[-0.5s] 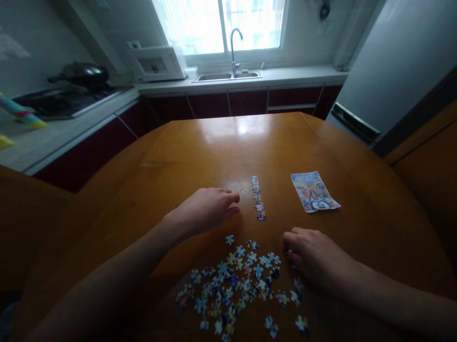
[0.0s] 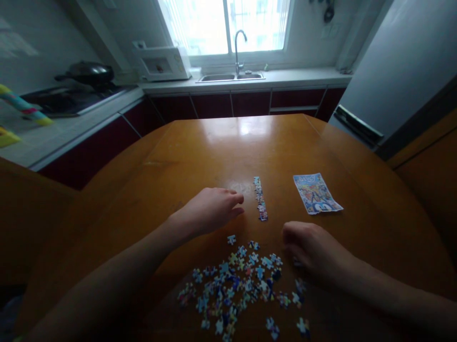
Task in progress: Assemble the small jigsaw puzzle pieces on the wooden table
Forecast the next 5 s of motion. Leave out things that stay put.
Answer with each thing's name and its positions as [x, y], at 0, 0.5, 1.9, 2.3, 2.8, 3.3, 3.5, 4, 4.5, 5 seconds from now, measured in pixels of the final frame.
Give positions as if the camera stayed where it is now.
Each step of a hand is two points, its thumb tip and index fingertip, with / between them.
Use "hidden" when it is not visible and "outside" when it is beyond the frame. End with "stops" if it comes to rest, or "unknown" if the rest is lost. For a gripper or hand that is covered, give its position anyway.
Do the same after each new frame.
light blue jigsaw piece: [284, 239] [273, 219] [254, 178] stops
left hand: [243, 210]/[240, 210] [277, 228]/[275, 220] [250, 178]/[250, 180] [251, 179]/[252, 182] [250, 180]/[251, 183] [246, 179]/[253, 181] [248, 179]/[254, 182] [241, 177]/[249, 175] [247, 179]/[250, 181] [247, 180]/[251, 177]
right hand: [289, 245]/[286, 248] [274, 219]/[273, 217] [263, 179]/[257, 177] [261, 181]/[255, 183] [260, 181]/[255, 184] [261, 180]/[255, 182] [261, 179]/[256, 181] [262, 177]/[256, 176] [262, 181]/[252, 180] [265, 174]/[257, 172]

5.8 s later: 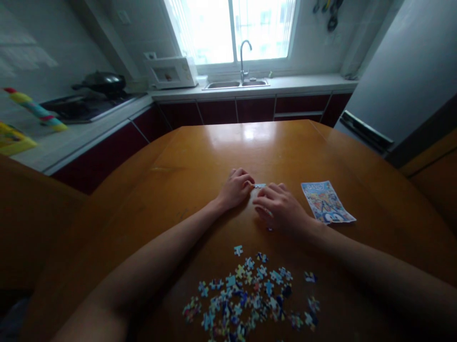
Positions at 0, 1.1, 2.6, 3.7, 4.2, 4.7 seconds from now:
left hand: [250, 183]/[254, 185] [252, 182]/[257, 183] [263, 194]/[264, 192] [257, 190]/[256, 191] stops
right hand: [257, 208]/[254, 211] [261, 194]/[263, 194] [264, 186]/[268, 186] [272, 186]/[267, 186] [268, 188]/[263, 190] [268, 188]/[262, 190]

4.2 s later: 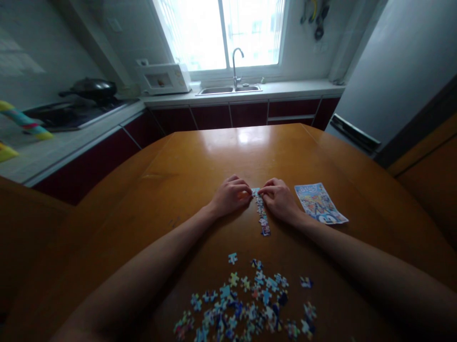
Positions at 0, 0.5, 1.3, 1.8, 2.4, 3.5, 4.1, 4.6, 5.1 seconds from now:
left hand: [252, 195]/[251, 197] [252, 195]/[252, 197] [245, 193]/[254, 196] [242, 194]/[254, 194] [247, 192]/[253, 196] [243, 193]/[253, 194] [244, 191]/[254, 193] [237, 187]/[249, 183] [241, 189]/[252, 185]

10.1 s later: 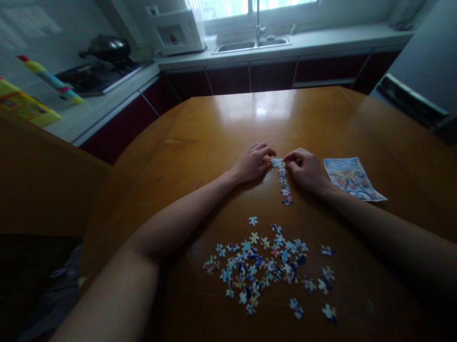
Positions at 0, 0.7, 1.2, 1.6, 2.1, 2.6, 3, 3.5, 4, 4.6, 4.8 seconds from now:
blue and purple jigsaw piece: [301, 246] [301, 246] [301, 246] [301, 246] hidden hidden hidden [274, 162] [276, 167] stops
left hand: [264, 161]/[275, 158] [264, 161]/[275, 159] [265, 161]/[274, 160] [301, 225]/[292, 225] [304, 247]/[300, 246] [306, 247]/[303, 245] [305, 241]/[301, 240] [275, 163]/[272, 164] [274, 164]/[275, 167] [276, 168]/[276, 167] [276, 169]/[277, 168]

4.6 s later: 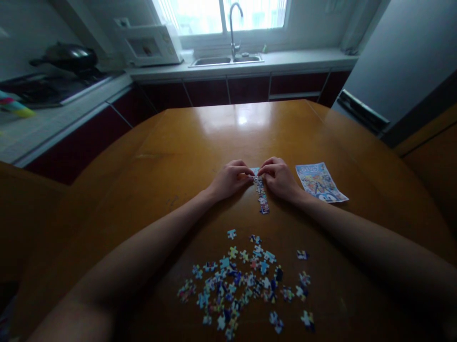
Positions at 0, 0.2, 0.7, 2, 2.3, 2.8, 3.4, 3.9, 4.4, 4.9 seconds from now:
left hand: [254, 178]/[254, 177] [254, 179]/[255, 178] [254, 180]/[257, 172] [254, 178]/[255, 176] [245, 173]/[253, 174] [242, 175]/[251, 176] [251, 174]/[254, 171] stops

